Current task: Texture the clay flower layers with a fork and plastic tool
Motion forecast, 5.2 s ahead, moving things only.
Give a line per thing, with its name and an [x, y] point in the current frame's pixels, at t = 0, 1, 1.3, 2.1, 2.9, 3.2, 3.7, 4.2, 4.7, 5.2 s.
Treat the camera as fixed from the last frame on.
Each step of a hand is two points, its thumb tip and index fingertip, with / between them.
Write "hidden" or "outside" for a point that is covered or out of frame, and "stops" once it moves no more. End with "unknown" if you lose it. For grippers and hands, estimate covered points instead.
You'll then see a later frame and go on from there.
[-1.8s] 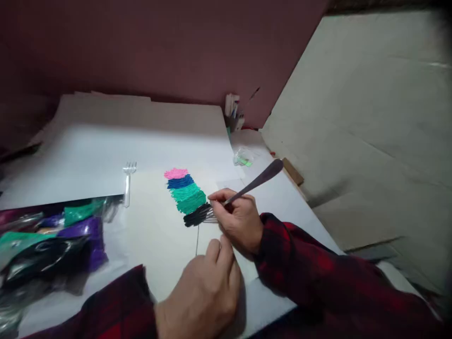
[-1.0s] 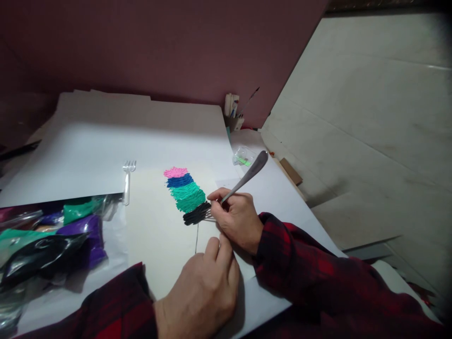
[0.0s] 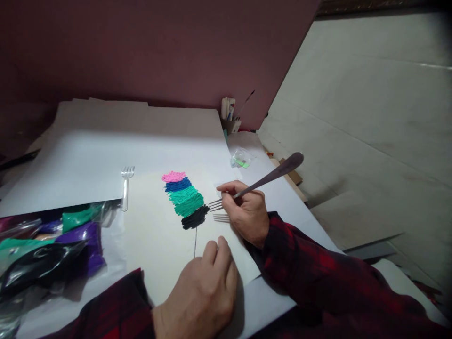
metal fork: [254, 186] [145, 222] [66, 228] [135, 209] [141, 207] [145, 204] [142, 205] [137, 208] [134, 210] [131, 210]
left hand: [216, 273]/[227, 264] [217, 236]/[221, 229] [169, 222]/[173, 210] [182, 219]/[182, 218] [180, 218]/[181, 217] [179, 220]/[182, 218] [176, 225]/[179, 223] [175, 226]/[177, 224] [173, 231]/[176, 229] [171, 233]/[175, 232]
right hand: [225, 194]/[217, 192] [223, 223]/[225, 241] [221, 211]/[210, 224] [214, 204]/[210, 218] [212, 209]/[210, 219] [210, 211]/[210, 221] [210, 217]/[214, 226] [206, 251]/[219, 241] stops

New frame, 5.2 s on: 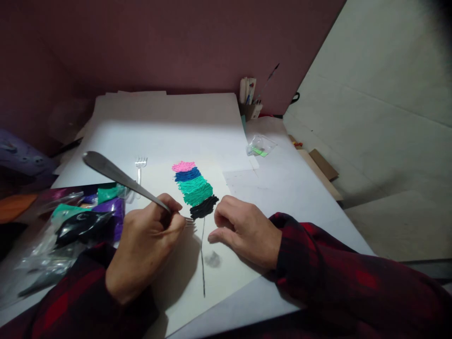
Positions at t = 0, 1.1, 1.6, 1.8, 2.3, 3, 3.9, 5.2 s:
metal fork: [141, 190] [138, 187] [140, 188] [141, 188] [129, 189] [137, 184] [144, 187] [145, 187]
left hand: [177, 215]/[181, 215] [177, 206]/[180, 204] [176, 208]/[180, 206] [175, 209]/[180, 207] [176, 207]/[180, 203] [174, 205]/[178, 202] [187, 199]/[189, 198] [181, 206]/[184, 206]

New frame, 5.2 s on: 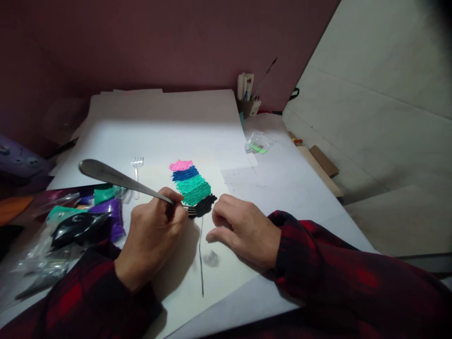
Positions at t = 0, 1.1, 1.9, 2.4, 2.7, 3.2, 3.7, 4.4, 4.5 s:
metal fork: [140, 187] [139, 186] [130, 183] [123, 181] [126, 182] [139, 188] [126, 191] [144, 189] [143, 189]

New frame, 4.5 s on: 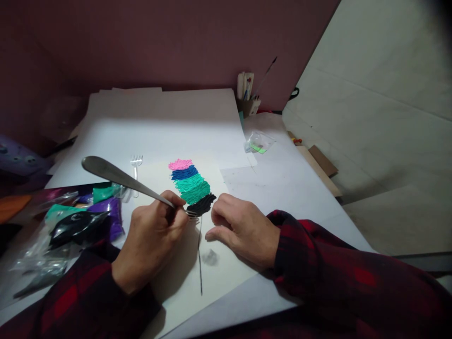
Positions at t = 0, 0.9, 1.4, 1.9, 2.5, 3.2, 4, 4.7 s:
metal fork: [142, 187] [142, 191] [141, 189] [138, 191] [126, 185] [137, 184] [138, 187] [122, 182]
left hand: [182, 208]/[184, 209] [182, 210]/[185, 209] [177, 213]/[180, 213] [181, 210]/[184, 210] [172, 206]/[175, 204] [173, 208]/[177, 207] [174, 205]/[178, 201] [168, 203]/[172, 201]

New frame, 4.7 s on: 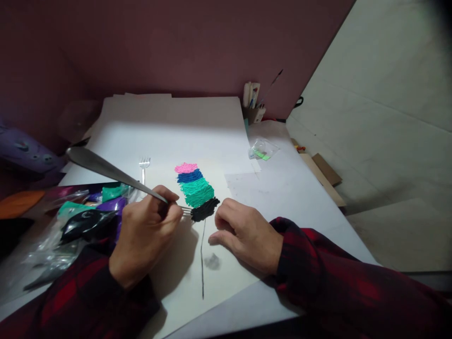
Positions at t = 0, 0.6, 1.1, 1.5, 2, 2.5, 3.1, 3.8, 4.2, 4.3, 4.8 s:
metal fork: [133, 183] [149, 188] [133, 185] [141, 188] [144, 184] [150, 190] [153, 188] [150, 209] [174, 291] [196, 285] [200, 246]
left hand: [174, 205]/[178, 203] [183, 205]/[187, 201] [177, 203]/[180, 201] [180, 208]/[184, 206] [176, 209]/[180, 209] [179, 208]/[184, 208] [178, 210]/[182, 210] [187, 212]/[193, 207] [202, 253]/[206, 211] [206, 256]/[208, 212] [214, 264]/[226, 258]
right hand: [211, 238]/[225, 232] [211, 237]/[224, 231] [211, 238]/[224, 232] [211, 237]/[223, 231] [211, 238]/[224, 232] [210, 238]/[224, 232] [210, 238]/[224, 232] [207, 235]/[213, 212] [210, 246]/[202, 240] [210, 254]/[201, 244] [220, 215]/[221, 212]

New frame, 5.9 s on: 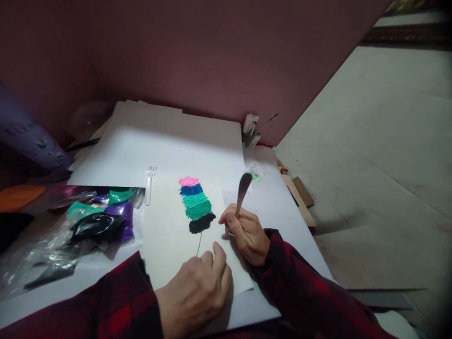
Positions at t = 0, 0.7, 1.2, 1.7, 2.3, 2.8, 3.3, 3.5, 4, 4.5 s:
metal fork: [238, 207] [251, 222] [252, 222] [244, 222] [247, 219] [246, 218] [241, 214] [246, 207] [258, 190] [230, 176]
right hand: [233, 214]/[221, 226] [221, 225]/[224, 230] [222, 219]/[218, 219] [219, 223]/[211, 224] [222, 223]/[215, 228] [218, 222]/[210, 223] [219, 223]/[211, 227] [228, 219]/[221, 220] [258, 195]/[257, 196] [204, 198]/[201, 198]

